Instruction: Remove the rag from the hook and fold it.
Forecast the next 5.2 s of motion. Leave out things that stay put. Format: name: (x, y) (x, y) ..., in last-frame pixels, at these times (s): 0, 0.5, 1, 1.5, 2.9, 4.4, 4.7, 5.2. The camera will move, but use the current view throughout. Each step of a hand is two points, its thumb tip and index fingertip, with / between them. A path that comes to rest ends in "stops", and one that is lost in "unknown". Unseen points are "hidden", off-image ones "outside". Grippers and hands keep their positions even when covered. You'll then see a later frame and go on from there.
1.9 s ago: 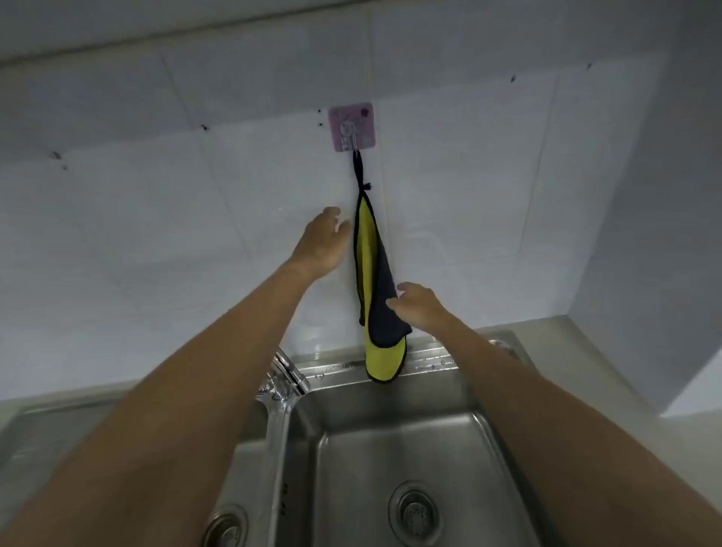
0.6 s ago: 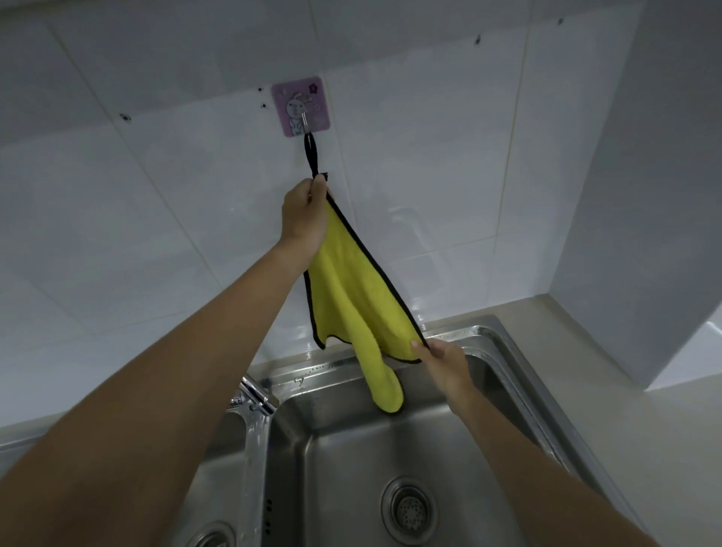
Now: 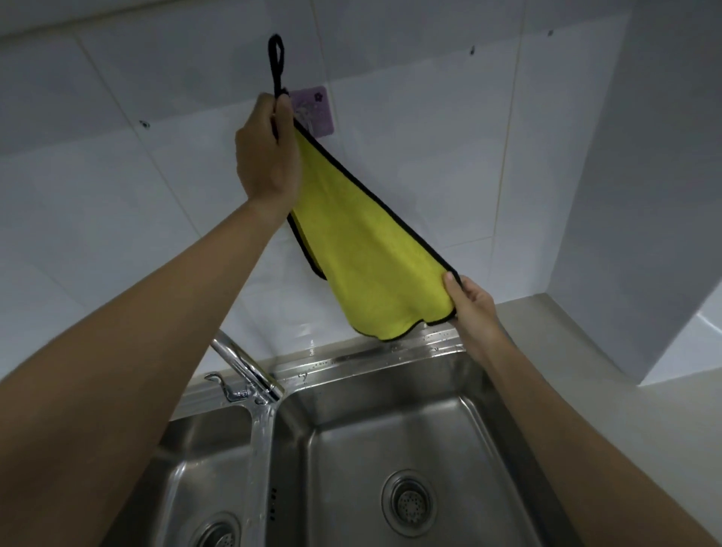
yellow and dark gray rag: (367, 248) (393, 361) (443, 415) (426, 445) (425, 492) (442, 485) (419, 502) outside
left hand: (281, 100)/(289, 132) (280, 250)/(284, 280) (387, 358)/(393, 368) (405, 390)/(419, 366) (400, 435)/(403, 426) (404, 462)/(410, 480) (393, 473)/(418, 474) (367, 508)/(388, 516)
right hand: (443, 277)/(435, 279) (482, 293)/(481, 304) (449, 349)/(443, 345) (471, 360)/(435, 347) (455, 417)/(425, 438) (444, 457)/(446, 444) outside/(413, 488) outside/(435, 533)

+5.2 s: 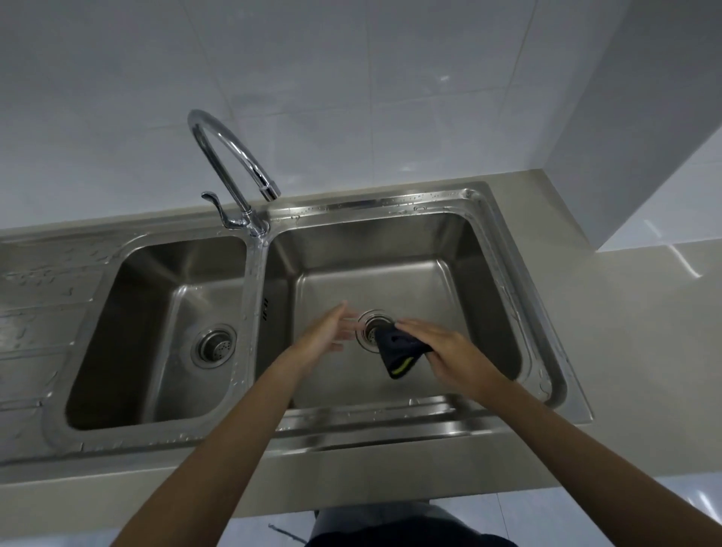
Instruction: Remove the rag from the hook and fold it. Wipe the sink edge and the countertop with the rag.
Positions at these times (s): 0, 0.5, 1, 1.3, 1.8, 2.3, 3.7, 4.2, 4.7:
yellow and dark gray rag: (403, 347) (407, 411) (246, 426) (235, 428) (291, 420) (238, 338) (255, 432) (250, 432) (298, 427)
left hand: (345, 302)/(361, 315) (229, 352)/(224, 347) (189, 378)/(196, 398) (195, 387)/(198, 411) (200, 390)/(202, 416) (191, 383)/(199, 407) (177, 389)/(184, 407) (181, 391)/(183, 411) (232, 362)/(232, 371)
right hand: (429, 351)/(398, 321) (417, 443)/(393, 413) (255, 440)/(231, 425) (245, 440)/(221, 426) (295, 441)/(281, 417) (248, 354)/(228, 334) (259, 438)/(253, 425) (253, 441)/(245, 429) (305, 441)/(290, 422)

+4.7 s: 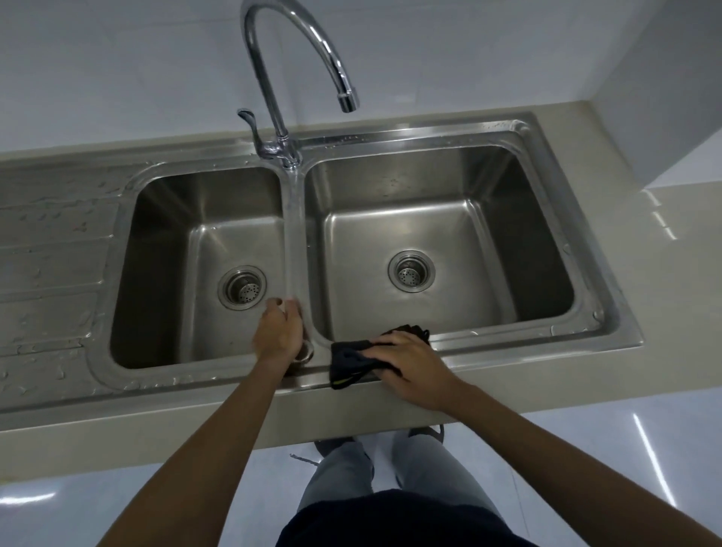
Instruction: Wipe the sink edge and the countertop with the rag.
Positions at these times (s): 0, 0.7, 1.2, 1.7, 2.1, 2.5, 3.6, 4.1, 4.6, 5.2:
yellow and dark gray rag: (370, 356) (486, 341) (451, 346) (585, 323) (582, 296) (577, 272) (548, 206) (529, 166) (538, 171) (416, 145)
left hand: (288, 297)/(284, 307) (302, 296)/(289, 312) (303, 296)/(289, 314) (303, 296)/(288, 314) (303, 296)/(289, 315) (304, 269)/(286, 278) (308, 214)/(284, 223) stops
right hand: (380, 369)/(361, 352) (495, 349)/(474, 340) (460, 358)/(440, 343) (594, 341)/(577, 319) (576, 319)/(594, 293) (569, 292)/(581, 262) (543, 228)/(551, 194) (524, 188)/(533, 156) (537, 195)/(548, 164) (422, 160)/(420, 132)

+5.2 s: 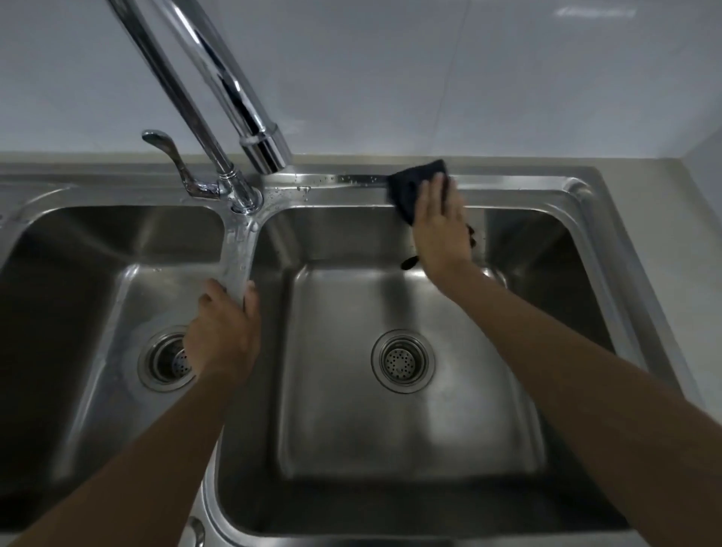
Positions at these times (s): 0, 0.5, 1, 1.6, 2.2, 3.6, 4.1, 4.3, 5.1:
yellow and dark gray rag: (422, 197) (546, 195) (275, 200) (440, 197) (259, 227) outside outside outside outside
left hand: (250, 284)/(218, 296) (251, 283)/(218, 293) (248, 283)/(220, 295) (250, 283)/(221, 294) (239, 293)/(223, 294) (33, 509)/(20, 543) (25, 509)/(30, 526) (31, 510)/(37, 522) outside
right hand: (429, 220)/(430, 180) (553, 235)/(572, 198) (298, 218)/(279, 180) (457, 230)/(448, 190) (291, 251)/(267, 222) outside outside outside outside

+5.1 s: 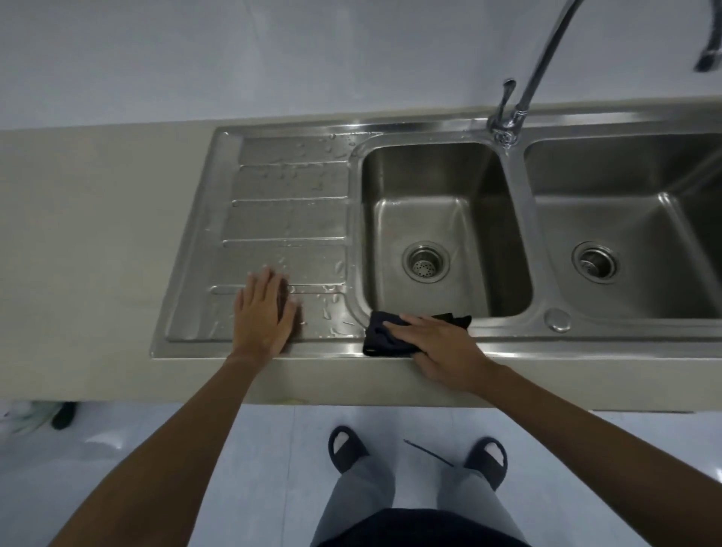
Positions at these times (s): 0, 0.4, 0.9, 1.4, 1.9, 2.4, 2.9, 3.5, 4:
yellow and dark gray rag: (406, 334) (364, 334) (398, 332) (298, 320) (248, 317) (228, 268) (257, 200) (331, 261) (253, 263)
left hand: (295, 297)/(280, 276) (260, 300)/(245, 273) (261, 300)/(248, 277) (228, 252)/(230, 263) (201, 225)/(204, 203) (192, 212)/(191, 191) stops
right hand: (418, 349)/(387, 324) (380, 348)/(351, 322) (414, 347)/(383, 321) (284, 346)/(282, 316) (245, 335)/(234, 310) (222, 285)/(220, 257) (247, 213)/(258, 190) (312, 264)/(344, 248) (247, 283)/(261, 253)

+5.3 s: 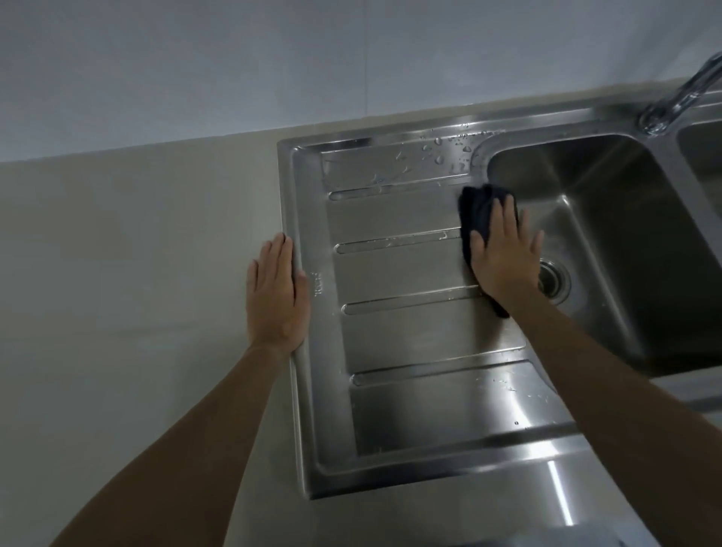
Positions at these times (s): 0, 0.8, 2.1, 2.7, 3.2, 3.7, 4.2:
yellow and dark gray rag: (487, 228) (449, 251) (454, 160) (478, 253) (467, 157) (604, 117) (439, 133)
left hand: (294, 270)/(284, 239) (293, 271)/(283, 238) (290, 225)/(275, 197) (295, 229)/(281, 214) (389, 204)/(364, 177) stops
right hand: (474, 233)/(497, 205) (438, 268)/(450, 235) (445, 168)/(463, 137) (465, 268)/(485, 240) (452, 163)/(480, 133) (586, 123)/(630, 107) (424, 149)/(435, 107)

